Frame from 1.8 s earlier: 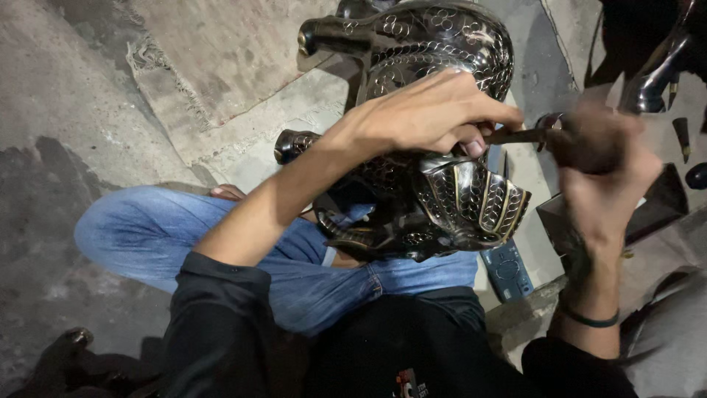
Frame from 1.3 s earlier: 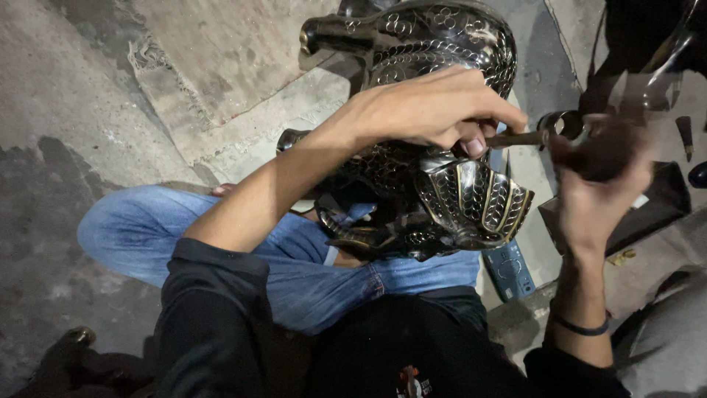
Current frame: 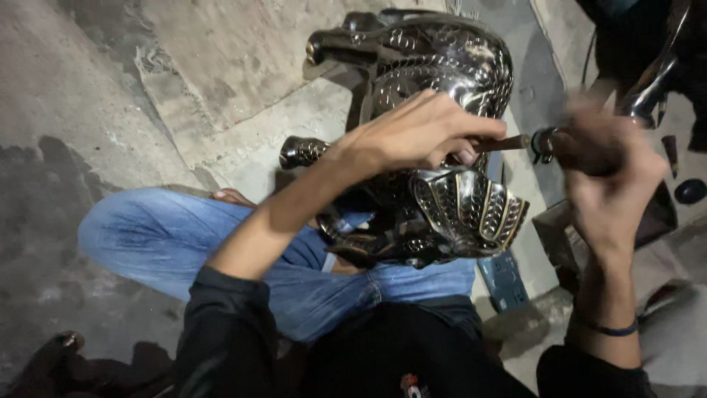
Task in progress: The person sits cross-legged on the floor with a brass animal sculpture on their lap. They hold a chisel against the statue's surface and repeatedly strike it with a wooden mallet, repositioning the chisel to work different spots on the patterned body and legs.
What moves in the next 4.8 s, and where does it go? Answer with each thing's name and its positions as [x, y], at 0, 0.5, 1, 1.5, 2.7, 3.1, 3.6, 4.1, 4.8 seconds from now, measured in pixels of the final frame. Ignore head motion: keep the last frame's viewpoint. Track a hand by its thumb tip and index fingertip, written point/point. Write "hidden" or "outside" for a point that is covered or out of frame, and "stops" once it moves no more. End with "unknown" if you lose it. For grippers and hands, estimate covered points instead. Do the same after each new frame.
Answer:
slim metal chisel: [496, 145] [479, 122] [445, 122] [419, 138] [486, 122] [491, 130] [489, 143] [488, 152] [462, 113]
wooden stick mallet: [591, 135] [564, 97] [523, 54] [422, 107] [558, 110] [583, 96] [552, 124] [618, 147] [609, 175]
left hand: [468, 146]/[502, 133] [443, 133]/[466, 124] [432, 133]/[445, 123] [428, 143]/[431, 142] [464, 136]/[482, 115] [464, 132]/[488, 115] [466, 144]/[490, 129] [477, 163]/[501, 143] [453, 134]/[471, 109]
right hand: [567, 142]/[582, 120] [580, 123]/[585, 89] [538, 94]/[516, 54] [471, 84]/[430, 50] [541, 120]/[565, 106] [598, 107]/[614, 97] [567, 147]/[561, 109] [551, 175]/[575, 129] [551, 143]/[600, 132]

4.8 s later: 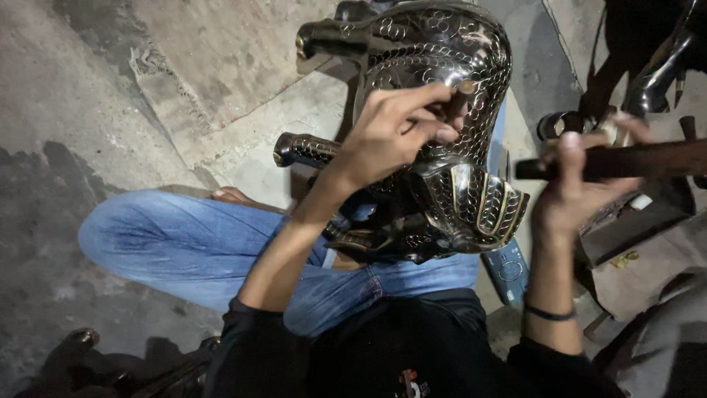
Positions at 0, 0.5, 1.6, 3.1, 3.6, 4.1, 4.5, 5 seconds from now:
engraved dark brass animal sculpture: [425, 137] [425, 137] [425, 137] [425, 137] [418, 136] [411, 141] [416, 139] [416, 139]
slim metal chisel: [458, 102] [468, 114] [462, 111] [388, 137] [326, 145] [492, 107] [521, 104] [518, 115]
wooden stick mallet: [619, 163] [596, 78] [547, 59] [461, 111] [552, 132] [520, 121] [582, 108] [581, 133]
left hand: [450, 125]/[467, 98] [449, 126]/[462, 109] [439, 137]/[457, 117] [403, 148]/[397, 144] [351, 152]/[340, 140] [486, 129]/[508, 94] [493, 119]/[539, 92] [490, 126]/[522, 98]
right hand: [555, 129]/[609, 116] [546, 109]/[569, 96] [572, 135]/[546, 61] [550, 130]/[507, 67] [497, 146]/[511, 148] [475, 140]/[492, 137] [518, 142]/[538, 123] [556, 167]/[592, 117]

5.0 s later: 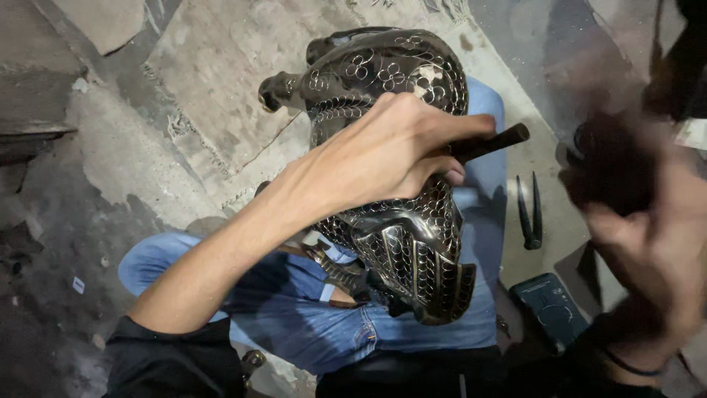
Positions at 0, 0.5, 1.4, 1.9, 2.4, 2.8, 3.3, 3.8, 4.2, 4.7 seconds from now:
slim metal chisel: [486, 145] [491, 168] [487, 218] [492, 204] [487, 208] [495, 182] [453, 110] [458, 115] [466, 114] [471, 112]
wooden stick mallet: [608, 149] [598, 179] [602, 248] [603, 205] [568, 227] [568, 198] [626, 140] [662, 77] [621, 57] [536, 77]
left hand: [452, 161]/[487, 124] [433, 154]/[498, 144] [454, 211]/[475, 209] [467, 193]/[513, 208] [481, 208]/[504, 215] [475, 181]/[526, 165] [426, 137]/[454, 101] [433, 134]/[456, 102] [433, 133]/[449, 117] [432, 127]/[468, 93]
right hand: [573, 197]/[624, 124] [557, 209]/[623, 150] [537, 211]/[629, 219] [524, 206]/[617, 190] [529, 208]/[602, 190] [544, 206]/[619, 191] [567, 152]/[657, 104] [604, 89]/[604, 52] [581, 113]/[574, 51] [582, 132]/[576, 68]

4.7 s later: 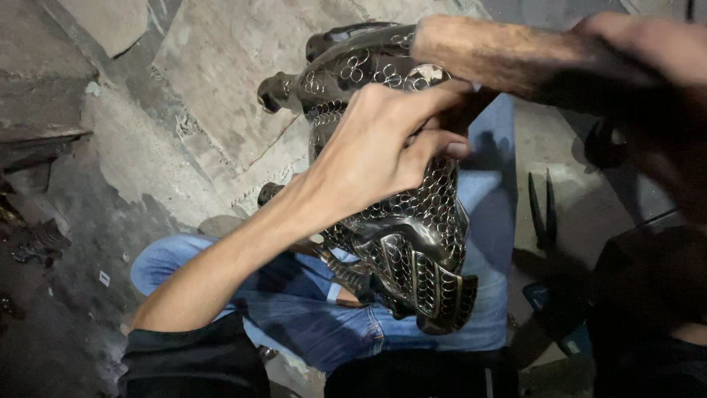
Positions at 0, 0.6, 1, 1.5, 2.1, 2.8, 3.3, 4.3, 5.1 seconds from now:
slim metal chisel: [473, 108] [498, 118] [508, 121] [515, 142] [510, 145] [500, 145] [508, 60] [519, 175] [515, 119]
wooden stick mallet: [547, 66] [605, 66] [658, 108] [591, 105] [623, 130] [568, 113] [618, 108] [628, 191] [658, 119]
left hand: [431, 125]/[469, 88] [463, 125]/[500, 87] [476, 137]/[517, 95] [474, 153]/[528, 115] [465, 160]/[523, 114] [451, 152]/[510, 118] [478, 120]/[526, 54] [495, 172]/[536, 167] [473, 138]/[522, 93]
right hand: [598, 126]/[592, 56] [600, 148]/[599, 67] [588, 147]/[603, 84] [568, 156]/[615, 112] [558, 160]/[598, 118] [567, 154]/[595, 104] [537, 161]/[591, 118] [556, 172]/[643, 151] [585, 139]/[608, 106]

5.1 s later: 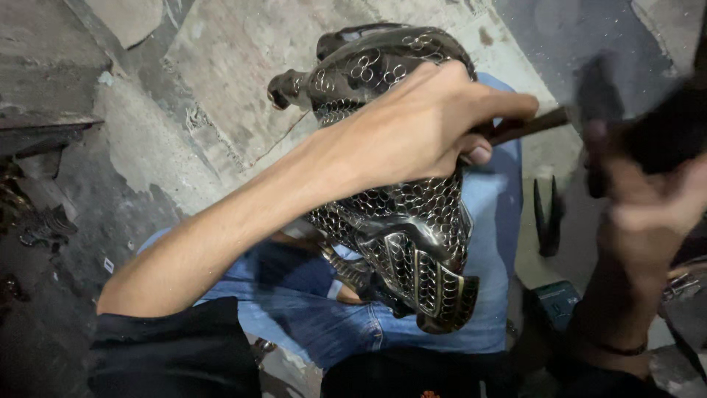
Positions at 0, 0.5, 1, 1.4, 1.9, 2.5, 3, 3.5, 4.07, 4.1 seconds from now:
slim metal chisel: [521, 127] [511, 112] [440, 98] [433, 104] [455, 91] [474, 89] [502, 92] [512, 99] [518, 111] [518, 112]
wooden stick mallet: [663, 133] [663, 94] [662, 70] [694, 14] [625, 16] [659, 43] [689, 66] [684, 84] [682, 65] [641, 84]
left hand: [480, 145]/[529, 103] [480, 130]/[521, 86] [426, 123]/[450, 88] [413, 121]/[435, 85] [420, 121]/[441, 85] [436, 114]/[471, 80] [453, 109]/[500, 82] [474, 119]/[523, 77] [487, 142]/[530, 84] [487, 142]/[531, 84]
right hand: [590, 149]/[614, 118] [598, 149]/[621, 71] [599, 149]/[641, 73] [605, 113]/[640, 41] [595, 109]/[613, 52] [621, 89]/[626, 50] [617, 77]/[604, 55] [610, 115]/[626, 56] [584, 112]/[614, 31] [586, 115]/[612, 32]

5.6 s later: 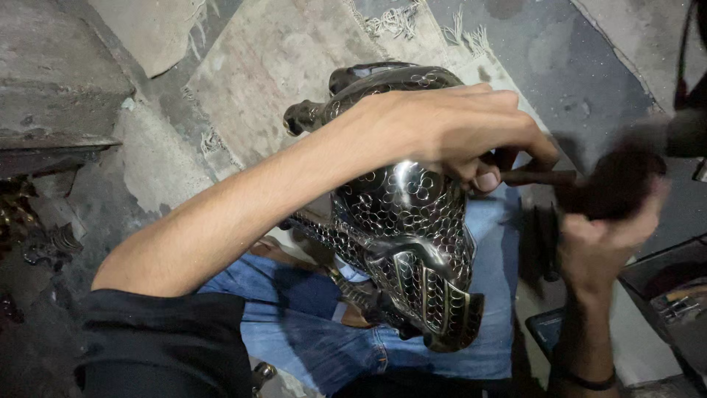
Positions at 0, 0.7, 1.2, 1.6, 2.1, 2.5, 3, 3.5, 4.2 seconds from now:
slim metal chisel: [527, 177] [515, 127] [479, 106] [461, 99] [526, 137] [524, 141] [520, 133] [515, 124] [468, 105]
wooden stick mallet: [619, 182] [672, 63] [552, 25] [632, 46] [663, 121] [684, 153] [604, 120] [691, 68] [518, 45]
left hand: [484, 175]/[552, 156] [476, 150]/[530, 99] [459, 139]/[477, 94] [451, 136]/[475, 92] [490, 144]/[561, 111] [513, 133]/[539, 122] [487, 140]/[507, 132] [451, 144]/[523, 101] [451, 124]/[467, 85]
right hand: [573, 200]/[631, 157] [579, 122]/[656, 28] [556, 80]/outside [558, 105]/[623, 48] [577, 160]/[609, 137] [597, 151]/[651, 131] [589, 148]/[639, 110] [602, 134]/[616, 63] [575, 91]/[561, 2]

